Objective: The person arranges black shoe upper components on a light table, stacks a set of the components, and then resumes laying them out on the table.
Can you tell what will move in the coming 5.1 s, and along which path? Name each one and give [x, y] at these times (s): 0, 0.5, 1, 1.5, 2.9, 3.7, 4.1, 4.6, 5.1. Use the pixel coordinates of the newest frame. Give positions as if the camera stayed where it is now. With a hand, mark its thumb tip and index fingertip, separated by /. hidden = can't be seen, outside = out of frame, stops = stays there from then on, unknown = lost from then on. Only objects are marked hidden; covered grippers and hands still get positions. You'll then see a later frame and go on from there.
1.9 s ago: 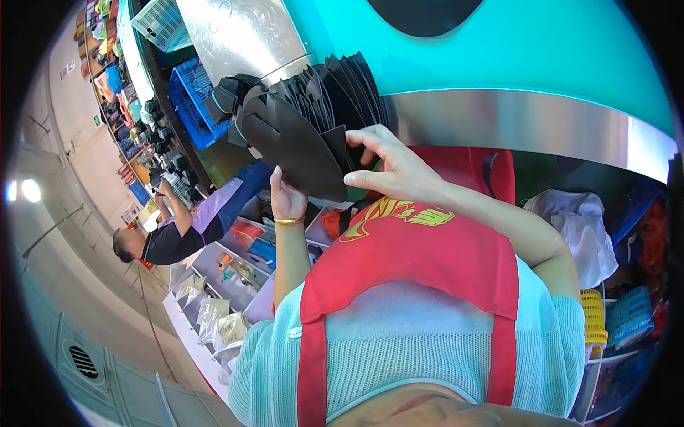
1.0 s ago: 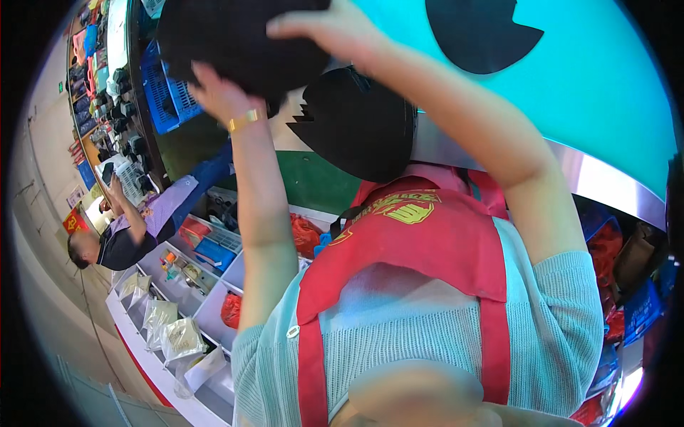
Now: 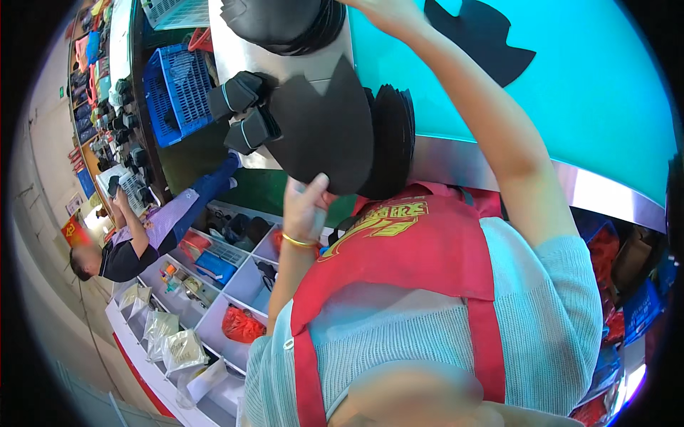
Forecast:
stack of black shoe uppers: [340, 130] [339, 146] [337, 151] [336, 149] [342, 153] [340, 151] [338, 151] [337, 146] [340, 145]
left hand: [321, 174]/[314, 152] [319, 171]/[317, 160] [310, 182]/[317, 173] [307, 187]/[318, 180] [319, 195]/[327, 189] [317, 193]/[329, 187] [314, 191]/[324, 181] [310, 182]/[318, 169] [313, 186]/[325, 174]
right hand: [338, 1]/outside [381, 194]/[387, 146] [388, 209]/[383, 180] [378, 212]/[369, 171] [382, 183]/[378, 165] [384, 187]/[379, 153] [395, 171]/[396, 144] [396, 137]/[405, 100] [383, 154]/[380, 135]

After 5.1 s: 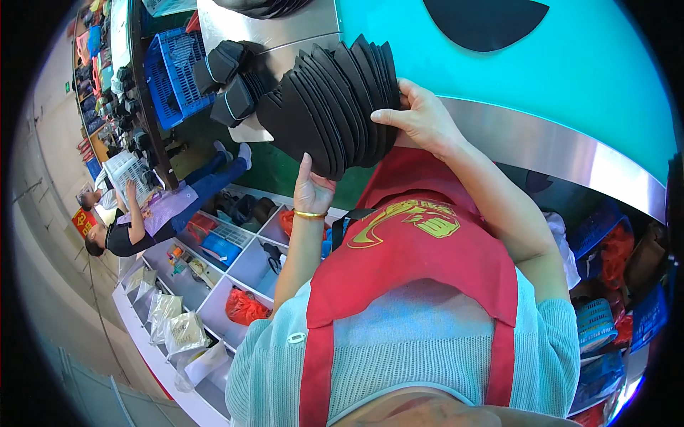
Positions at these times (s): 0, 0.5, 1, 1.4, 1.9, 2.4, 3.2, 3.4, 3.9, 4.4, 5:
stack of black shoe uppers: [329, 107] [332, 102] [485, 4] outside outside stops
left hand: [303, 154]/[317, 142] [319, 148]/[313, 132] [462, 7]/outside [478, 8]/outside [569, 27]/outside [523, 18]/outside unknown
right hand: [375, 114]/[373, 94] [363, 107]/[378, 81] [515, 23]/[519, 16] [520, 54]/[504, 5] unknown

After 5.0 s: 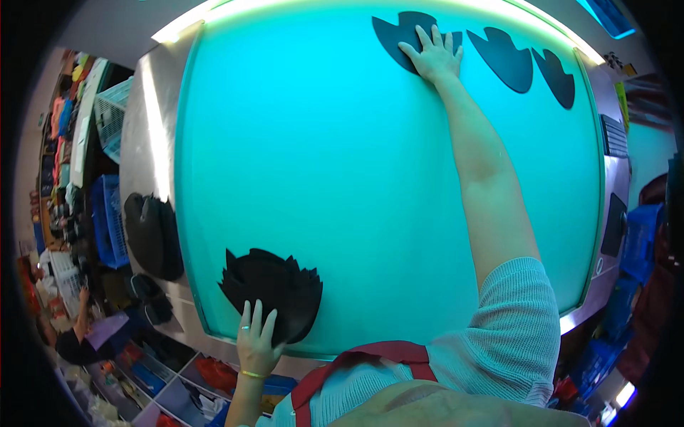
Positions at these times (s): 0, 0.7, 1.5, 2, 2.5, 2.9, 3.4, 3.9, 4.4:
black shoe upper piece: [267, 290] [309, 51] [321, 42] [328, 43] stops
black shoe upper piece: hidden hidden hidden [254, 295] [236, 128] [232, 84] [232, 78] [229, 82] [230, 76]
black shoe upper piece: hidden hidden hidden hidden [287, 271] [294, 274] [287, 273] [281, 272] [282, 203]
left hand: [283, 339]/[271, 311] [324, 68]/[337, 45] [342, 59]/[353, 39] [203, 232]/[199, 215] [302, 320]/[292, 291] [303, 328]/[292, 300] [303, 324]/[290, 297] [305, 320]/[286, 290] [292, 189]/[265, 155]
right hand: [400, 46]/[421, 24] [395, 51]/[405, 26] unknown

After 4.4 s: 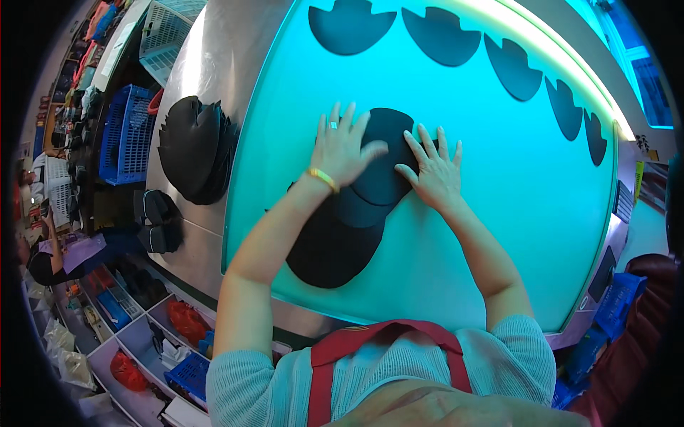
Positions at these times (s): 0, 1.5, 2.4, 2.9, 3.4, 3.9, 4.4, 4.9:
black shoe upper piece: [351, 28] [351, 28] [352, 14] stops
black shoe upper piece: [379, 158] [445, 114] stops
black shoe upper piece: [353, 203] [338, 90] [336, 82] [337, 80] [334, 79] [336, 78] [337, 76] [335, 83]
left hand: [380, 150]/[363, 109] [333, 68]/[335, 46] [343, 86]/[334, 62] [338, 86]/[331, 64] [334, 86]/[327, 64] unknown
right hand: [398, 166]/[407, 134] [332, 140]/[331, 106] [348, 50]/[353, 27] unknown

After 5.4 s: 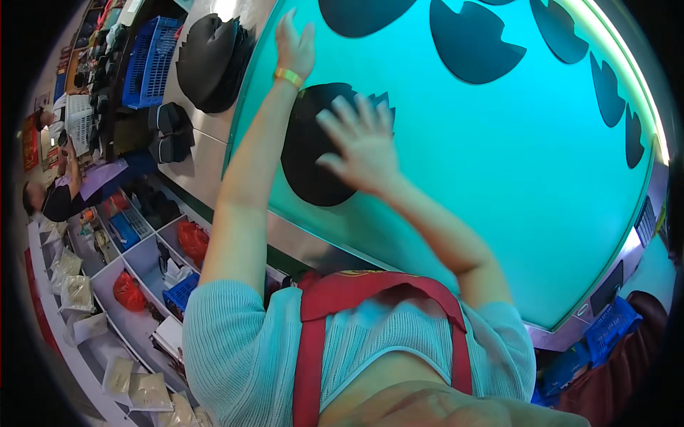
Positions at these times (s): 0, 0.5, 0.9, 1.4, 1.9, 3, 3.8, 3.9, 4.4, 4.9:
black shoe upper piece: hidden [530, 141] [549, 104] [542, 111] [542, 112] [583, 156] [583, 156] [583, 156] [593, 155] [597, 162]
black shoe upper piece: hidden [464, 171] [497, 196] [580, 186] [594, 173] [599, 165] hidden hidden hidden hidden
black shoe upper piece: hidden [397, 148] [416, 165] [416, 165] [416, 165] [515, 242] [612, 213] [612, 214] [618, 204] [619, 203]
black shoe upper piece: hidden hidden hidden hidden hidden [378, 154] [492, 210] stops
left hand: [316, 23]/[294, 7] [413, 213]/[424, 171] [479, 229]/[498, 205] [539, 132]/[545, 108] [543, 136]/[548, 114] [419, 198]/[414, 173] [510, 241]/[520, 229] [548, 225]/[562, 215] [583, 184]/[594, 173] [585, 184]/[596, 173]
right hand: [323, 161]/[324, 117] [513, 155]/[534, 133] [529, 110]/[553, 92] [568, 187]/[581, 166] [581, 161]/[594, 143] [492, 248]/[506, 222] [609, 195]/[614, 178] stops

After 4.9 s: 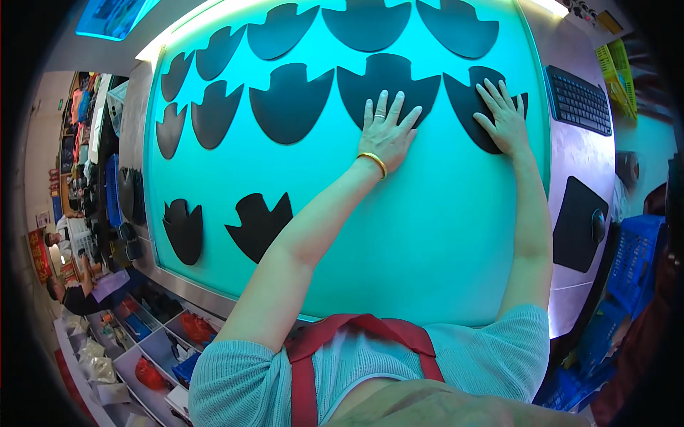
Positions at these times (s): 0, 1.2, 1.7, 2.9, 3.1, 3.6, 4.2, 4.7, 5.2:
black shoe upper piece: [258, 225] [258, 225] [258, 225] [476, 191] [485, 205] stops
black shoe upper piece: hidden hidden hidden hidden hidden hidden [371, 195] [327, 198] [291, 184]
black shoe upper piece: hidden hidden hidden hidden hidden [189, 228] [277, 236] [246, 221] [239, 228]
left hand: [414, 129]/[419, 106] [413, 134]/[410, 101] [370, 145]/[361, 114] [358, 248]/[359, 221] [244, 216]/[220, 202] [204, 242]/[202, 236] [352, 273]/[356, 251] [275, 238]/[270, 219] [242, 260]/[244, 244]
right hand: [476, 115]/[479, 86] [480, 114]/[483, 85] [473, 112]/[488, 79] [458, 221]/[471, 184] [413, 219]/[420, 194] [233, 261]/[231, 246] [415, 202]/[427, 201] [366, 191]/[380, 182] [320, 176]/[339, 166]

